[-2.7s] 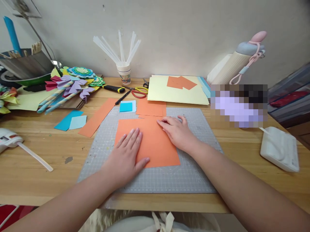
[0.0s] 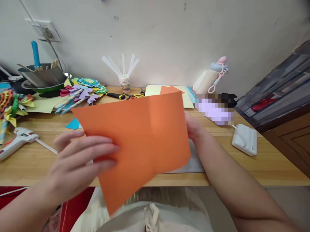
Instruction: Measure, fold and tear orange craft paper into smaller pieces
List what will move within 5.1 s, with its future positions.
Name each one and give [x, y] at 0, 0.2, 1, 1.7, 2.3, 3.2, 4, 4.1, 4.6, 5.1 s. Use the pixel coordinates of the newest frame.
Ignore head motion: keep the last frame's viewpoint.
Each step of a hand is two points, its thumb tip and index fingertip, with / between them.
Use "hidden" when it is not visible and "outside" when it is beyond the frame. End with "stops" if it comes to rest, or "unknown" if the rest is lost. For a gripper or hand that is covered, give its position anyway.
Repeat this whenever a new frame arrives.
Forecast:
large orange paper sheet: [143, 142] [142, 138] [150, 146] [151, 149] [151, 149] [150, 149] [151, 141] [151, 141] [154, 144] [156, 141]
left hand: [98, 156]/[108, 160] [97, 146]/[106, 150] [123, 148]/[130, 138] [128, 147]/[134, 136] [133, 130]/[136, 125] [129, 127]/[132, 121] [133, 132]/[135, 124] [133, 132]/[135, 125] unknown

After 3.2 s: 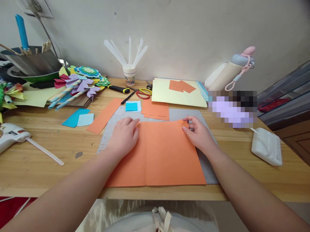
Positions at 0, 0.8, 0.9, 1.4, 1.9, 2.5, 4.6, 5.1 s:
large orange paper sheet: [160, 153] [160, 144] [160, 144] [162, 146] [167, 144] [168, 144] [182, 138] [171, 117]
narrow orange paper piece: hidden hidden hidden hidden [130, 139] hidden hidden [75, 149]
left hand: [136, 127]/[139, 120] [141, 134]/[142, 124] [141, 134]/[142, 125] unknown
right hand: [184, 126]/[183, 121] [183, 122]/[183, 115] [184, 123]/[184, 117] [186, 129]/[184, 123] [192, 145]/[192, 137] [197, 163]/[195, 157] [216, 145]/[214, 139] [198, 132]/[198, 125]

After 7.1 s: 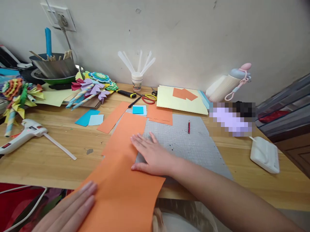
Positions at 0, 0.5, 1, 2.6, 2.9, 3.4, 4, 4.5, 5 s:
large orange paper sheet: hidden hidden [124, 136] [136, 157] [136, 158] [111, 209] [132, 158] [147, 154] [142, 156]
narrow orange paper piece: [129, 130] [155, 163] [221, 75] [181, 107] stops
red pencil: [189, 127] [189, 127] [189, 127] [186, 161] [187, 160] [174, 147] [173, 146] [172, 146] [172, 144]
right hand: [133, 172]/[131, 141] [181, 178]/[171, 168] [211, 95]/[209, 86] [175, 155]/[182, 159] [175, 154]/[182, 158] [166, 145]/[169, 148] [152, 146]/[164, 147] [160, 145]/[170, 146] [160, 145]/[170, 145]

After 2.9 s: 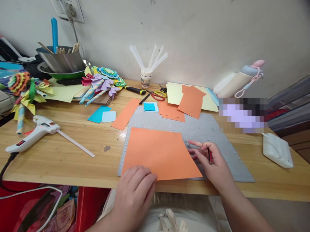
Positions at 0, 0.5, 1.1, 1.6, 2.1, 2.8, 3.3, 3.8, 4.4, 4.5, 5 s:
large orange paper sheet: [157, 153] [153, 205] [150, 153] [160, 150] [155, 150] [152, 149] stops
red pencil: [210, 155] [198, 142] [194, 141] [192, 141] [191, 139] [189, 141] stops
left hand: [150, 179]/[156, 180] [129, 161]/[131, 169] [99, 141]/[110, 136] [120, 190]/[128, 178] [123, 191]/[127, 175] [122, 188]/[126, 171] stops
right hand: [197, 149]/[203, 153] [190, 139]/[191, 143] [175, 141]/[185, 142] [179, 141]/[188, 141] [177, 140]/[187, 140] [176, 140]/[185, 139] stops

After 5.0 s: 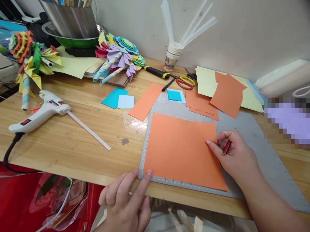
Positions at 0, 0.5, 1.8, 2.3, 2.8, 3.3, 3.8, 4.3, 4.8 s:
red pencil: [227, 146] [244, 160] [218, 152] [171, 145] [172, 145] [172, 131] [168, 107] stops
left hand: [144, 192]/[150, 174] [144, 192]/[150, 174] [158, 165]/[161, 157] [158, 161]/[159, 156] [159, 158]/[159, 142] stops
right hand: [208, 142]/[219, 143] [218, 150]/[223, 148] [196, 155]/[183, 150] [161, 147]/[155, 137] [161, 148]/[155, 136] [162, 133]/[164, 129] [156, 117]/[166, 109] [160, 115]/[165, 112] [160, 115]/[165, 112]

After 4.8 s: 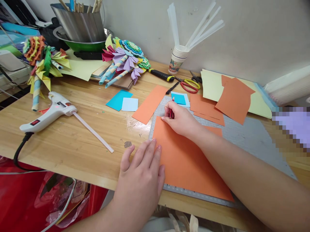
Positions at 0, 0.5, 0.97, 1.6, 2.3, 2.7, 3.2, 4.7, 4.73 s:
red pencil: [171, 111] [176, 108] [166, 119] [168, 122] [167, 123] [171, 120] [215, 170] [220, 196] [220, 196]
left hand: [161, 163]/[162, 147] [162, 163]/[162, 148] [162, 163]/[162, 146] [162, 163]/[161, 147] [162, 162]/[162, 147] [161, 164]/[161, 148] [174, 172]/[163, 149] [182, 178]/[192, 180] [182, 177]/[192, 180]
right hand: [163, 118]/[169, 116] [164, 106]/[167, 111] [149, 119]/[161, 126] [157, 120]/[171, 125] [157, 121]/[171, 126] [158, 116]/[172, 125] [211, 167]/[202, 166] [206, 191]/[215, 198] [205, 192]/[214, 198]

